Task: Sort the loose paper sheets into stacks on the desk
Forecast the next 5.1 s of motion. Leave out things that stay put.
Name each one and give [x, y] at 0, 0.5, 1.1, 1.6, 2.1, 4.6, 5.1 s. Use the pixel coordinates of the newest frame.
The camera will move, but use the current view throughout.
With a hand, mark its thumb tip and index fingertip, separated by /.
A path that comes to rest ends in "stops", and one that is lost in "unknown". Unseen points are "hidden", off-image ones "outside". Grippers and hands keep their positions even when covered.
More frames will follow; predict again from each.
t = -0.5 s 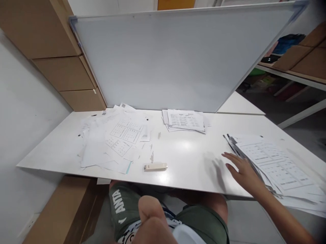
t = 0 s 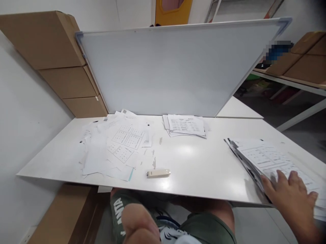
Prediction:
sheet with printed grid tables: [128, 138] [128, 138] [132, 139] [193, 168] [189, 174] [302, 161] [295, 166]
cream stapler: [158, 174] [158, 174] [158, 174] [158, 174] [163, 165] hidden hidden
right hand: [265, 174]/[278, 169] [261, 168]/[286, 166] [202, 190]/[207, 178] [198, 187]/[187, 179] [188, 195]/[180, 189] [260, 152]/[271, 147] [250, 151]/[260, 146]

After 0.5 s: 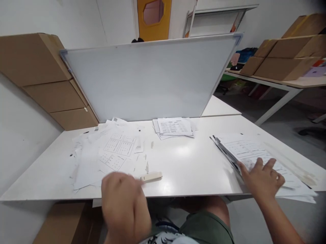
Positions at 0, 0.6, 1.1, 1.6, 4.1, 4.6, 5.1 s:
sheet with printed grid tables: [120, 145] [124, 148] [181, 170] [179, 177] [267, 153] [264, 158] [264, 158]
cream stapler: [152, 178] [152, 178] [152, 178] [155, 171] hidden hidden [154, 171]
left hand: [131, 185]/[137, 187] [129, 159]/[128, 159] [173, 192]/[185, 190] [153, 176]/[154, 166] unknown
right hand: [241, 163]/[261, 159] [194, 191]/[197, 178] [187, 189]/[178, 182] [180, 198]/[174, 194] [240, 148]/[248, 143] [232, 148]/[240, 143] [219, 157]/[221, 148]

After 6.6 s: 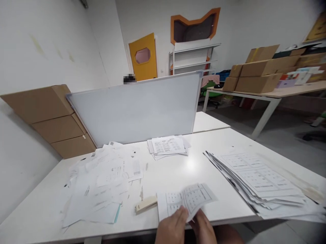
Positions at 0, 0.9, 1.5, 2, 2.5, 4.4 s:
sheet with printed grid tables: [186, 202] [199, 204] [189, 206] [170, 205] [166, 202] [233, 167]
cream stapler: [146, 205] [146, 205] [146, 205] [147, 207] [140, 209] [148, 207]
left hand: [179, 222]/[186, 205] [172, 199]/[173, 195] [174, 207]/[177, 207] [156, 211]/[156, 201] [156, 206]/[156, 190] [132, 180]/[129, 170]

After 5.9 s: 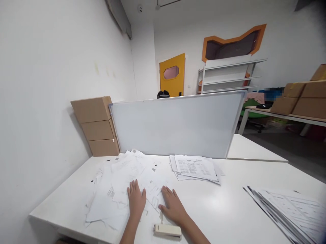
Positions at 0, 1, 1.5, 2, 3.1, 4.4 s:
handwritten sheet with round stamp: [153, 192] [160, 196] [161, 195] [160, 194] [157, 189] [205, 242]
left hand: [142, 189]/[136, 181] [148, 191]/[144, 181] [149, 191]/[145, 180] [148, 190]/[144, 179] [143, 183]/[138, 176] [178, 229]/[184, 219]
right hand: [161, 206]/[161, 189] [167, 192]/[172, 184] [174, 194]/[171, 184] [174, 194]/[170, 189] [169, 194]/[166, 185] unknown

